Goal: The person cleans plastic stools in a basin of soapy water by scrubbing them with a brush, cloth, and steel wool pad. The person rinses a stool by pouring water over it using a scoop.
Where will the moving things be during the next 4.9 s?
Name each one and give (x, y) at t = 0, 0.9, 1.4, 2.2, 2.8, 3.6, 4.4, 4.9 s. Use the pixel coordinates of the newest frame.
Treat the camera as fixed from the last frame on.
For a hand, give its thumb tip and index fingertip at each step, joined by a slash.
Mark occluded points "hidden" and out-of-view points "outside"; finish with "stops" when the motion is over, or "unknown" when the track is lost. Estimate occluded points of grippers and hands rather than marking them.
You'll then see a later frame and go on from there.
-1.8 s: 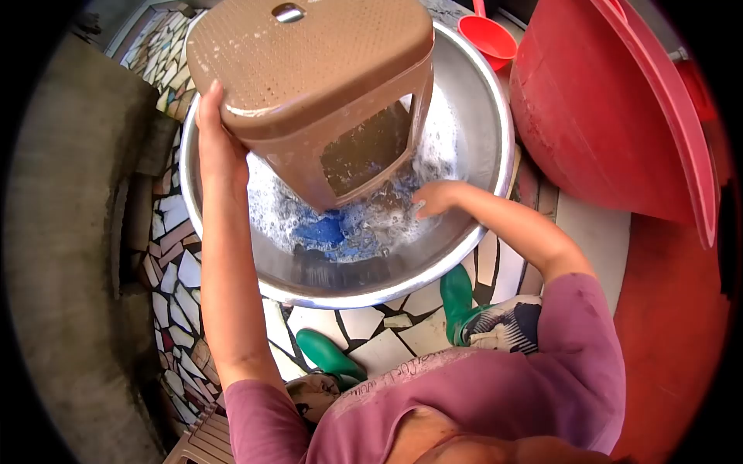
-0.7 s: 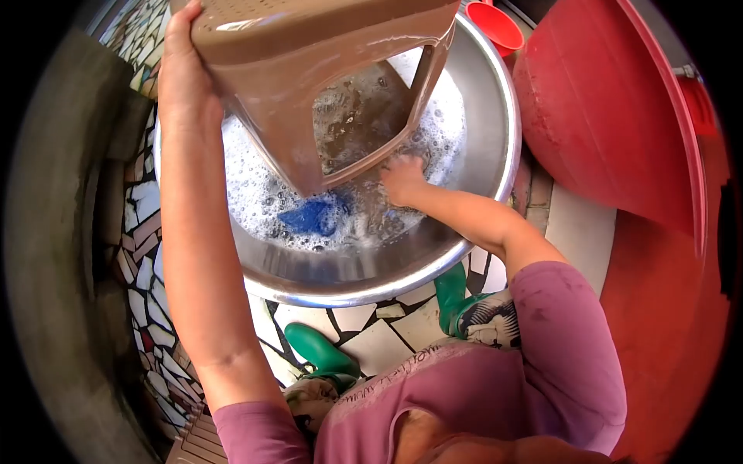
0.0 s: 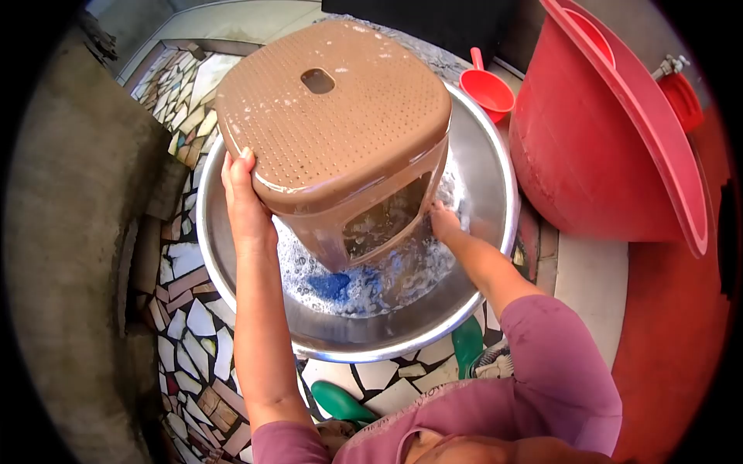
brown plastic stool: (339, 137) (341, 141) (333, 138) (304, 135) (271, 143) (250, 159) (256, 164) (269, 163)
purple scrub brush: hidden (463, 205) (442, 157) (420, 214) (297, 182) (261, 169) (242, 101) (264, 126)
left hand: (244, 155)/(242, 143) (244, 155)/(241, 148) (245, 153)/(236, 136) (242, 162)/(237, 155) (250, 186)/(242, 162) (235, 185)/(256, 163) (251, 193)/(264, 191) (273, 214)/(299, 218)
right hand: (431, 219)/(431, 203) (470, 222)/(467, 196) (465, 186)/(449, 157) (457, 247)/(435, 212) (315, 213)/(300, 174) (295, 199)/(258, 174) (256, 121)/(260, 96) (280, 151)/(276, 116)

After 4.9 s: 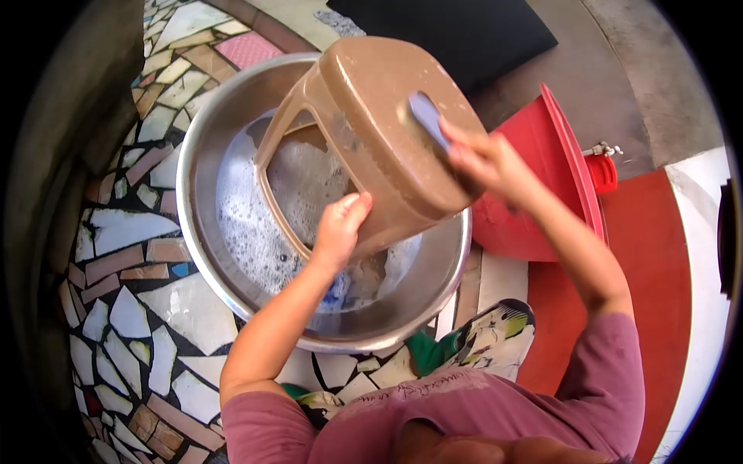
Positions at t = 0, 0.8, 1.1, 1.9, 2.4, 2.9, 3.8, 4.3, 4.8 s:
brown plastic stool: (371, 145) (391, 140) (393, 152) (410, 148) (409, 151) (427, 138) (423, 146) (424, 145) (419, 149)
purple scrub brush: (430, 122) (398, 101) (368, 34) (454, 69) (386, 53) (438, 166) (497, 199) (475, 201) (455, 200)
left hand: (365, 196)/(381, 205) (383, 196)/(389, 207) (387, 198)/(390, 206) (379, 205)/(383, 207) (389, 205)/(393, 208) (389, 202)/(397, 209) (389, 206)/(390, 200) stops
right hand: (452, 153)/(440, 120) (425, 132)/(409, 107) (376, 47)/(373, 38) (449, 84)/(444, 76) (404, 82)/(392, 61) (466, 205)/(449, 170) (510, 230)/(500, 205) (495, 232)/(480, 200) (484, 240)/(468, 211)

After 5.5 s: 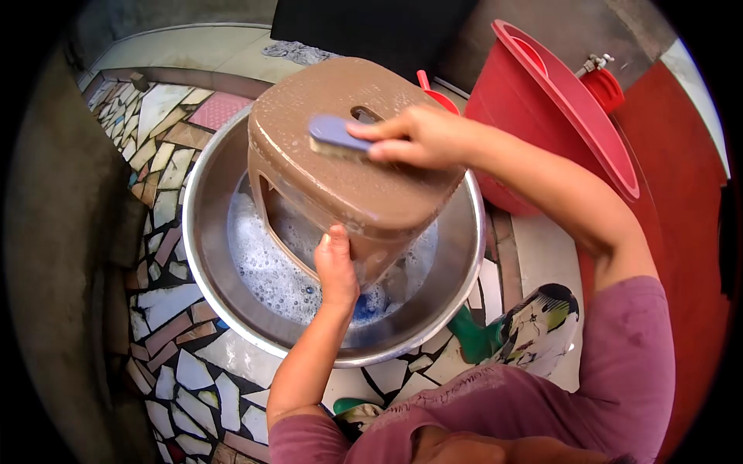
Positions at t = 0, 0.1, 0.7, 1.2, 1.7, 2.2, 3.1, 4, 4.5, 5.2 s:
brown plastic stool: (348, 165) (350, 162) (355, 159) (352, 162) (362, 152) (366, 152) (369, 152) (358, 112) (366, 116) (341, 117)
purple scrub brush: (341, 136) (400, 179) (385, 125) (339, 122) (472, 137) (462, 126) (370, 69) (422, 106) (405, 65) (336, 59)
left hand: (333, 231)/(351, 218) (334, 229)/(352, 218) (334, 229)/(355, 221) (335, 229)/(357, 222) (332, 225)/(355, 232) (329, 227)/(350, 216) (325, 218)/(349, 221) (378, 138)/(325, 113) (376, 138)/(325, 113) (366, 129)/(315, 110)
right hand: (378, 158)/(357, 138) (434, 201)/(406, 173) (416, 147)/(397, 128) (372, 142)/(354, 125) (494, 161)/(482, 138) (482, 149)/(469, 128) (379, 79)/(370, 64) (447, 129)/(429, 104) (416, 78)/(406, 67) (346, 60)/(341, 58)

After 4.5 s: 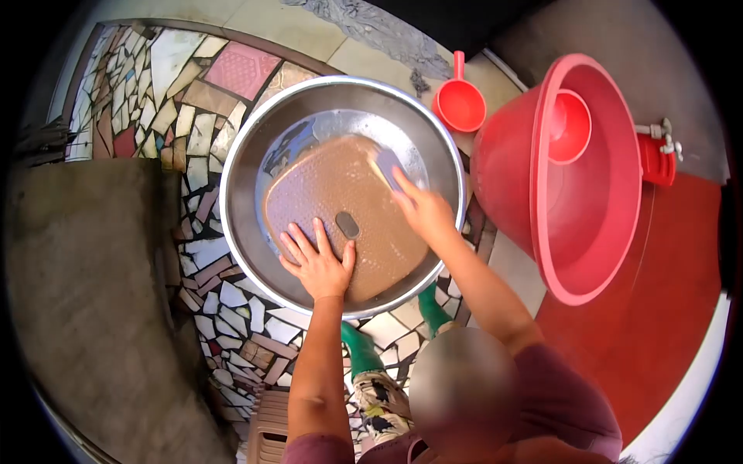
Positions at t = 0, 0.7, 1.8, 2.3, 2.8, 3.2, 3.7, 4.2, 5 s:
brown plastic stool: (346, 218) (323, 235) (312, 245) (321, 234) (330, 224) (332, 226) (327, 230) (338, 223) (341, 221)
purple scrub brush: (390, 171) (327, 140) (393, 155) (366, 153) (253, 192) (256, 212) (302, 225) (321, 211) (374, 177)
right hand: (392, 198)/(391, 172) (334, 153)/(334, 132) (403, 177)/(408, 156) (376, 176)/(373, 151) (278, 212)/(269, 192) (283, 232)/(268, 213) (327, 244)/(312, 225) (342, 228)/(328, 210) (384, 201)/(383, 177)

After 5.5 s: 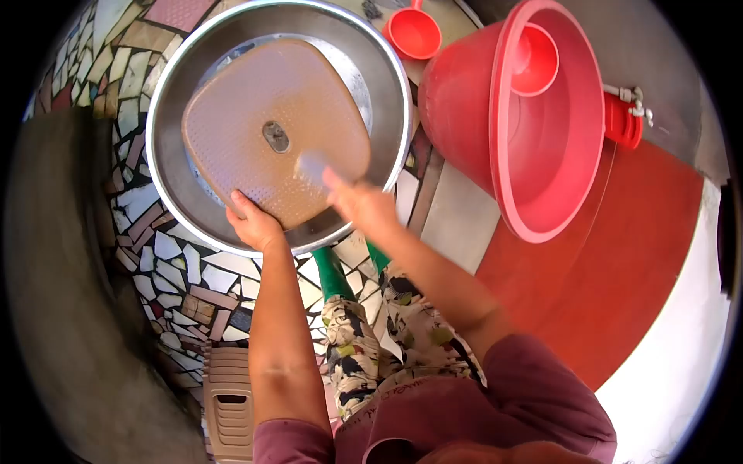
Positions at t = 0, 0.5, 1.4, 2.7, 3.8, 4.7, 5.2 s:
brown plastic stool: (276, 133) (282, 133) (241, 163) (271, 139) (200, 185) (210, 176) (219, 179)
purple scrub brush: (313, 171) (318, 132) (256, 131) (298, 50) (245, 250) (218, 288) (282, 221)
left hand: (235, 189)/(228, 203) (240, 193)/(233, 202) (209, 254)/(219, 222) (229, 192)/(212, 201) (141, 229)/(134, 224) (151, 220)/(137, 213) (156, 218)/(140, 209)
right hand: (334, 200)/(329, 174) (330, 162)/(332, 135) (267, 158)/(262, 131) (310, 77)/(309, 50) (265, 276)/(252, 249) (242, 307)/(224, 285) (298, 242)/(294, 219)

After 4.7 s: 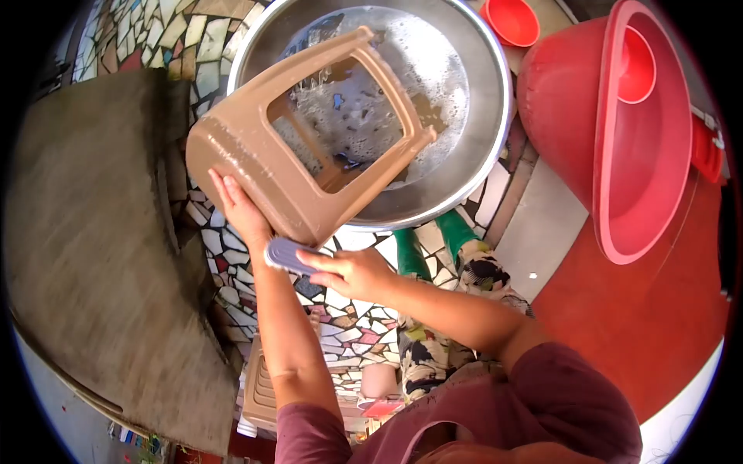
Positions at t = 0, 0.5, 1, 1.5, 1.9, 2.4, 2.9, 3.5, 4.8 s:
brown plastic stool: (296, 139) (306, 143) (282, 142) (283, 158) (285, 156) (361, 114) (433, 116) (418, 95) (231, 342)
purple scrub brush: (293, 258) (369, 196) (363, 73) (362, 64) (363, 71) (489, 166) hidden hidden (563, 250)
red plastic water scoop: (635, 65) (635, 65) (635, 65) (635, 65) (635, 65) (635, 65) (635, 65) (635, 65) (627, 175)
left hand: (226, 179)/(211, 171) (232, 178)/(214, 167) (206, 186)/(215, 176) (209, 224)/(219, 215) (208, 225)/(212, 217) (281, 133)/(255, 128) (428, 89)/(383, 73) (413, 82)/(366, 67) (181, 457)/(164, 428)
right hand: (315, 281)/(299, 255) (386, 220)/(385, 195) (371, 92)/(372, 77) (367, 69)/(369, 58) (374, 82)/(371, 66) (493, 169)/(495, 158) (525, 220)/(528, 219) (640, 171)/(624, 158) (608, 199)/(605, 205)

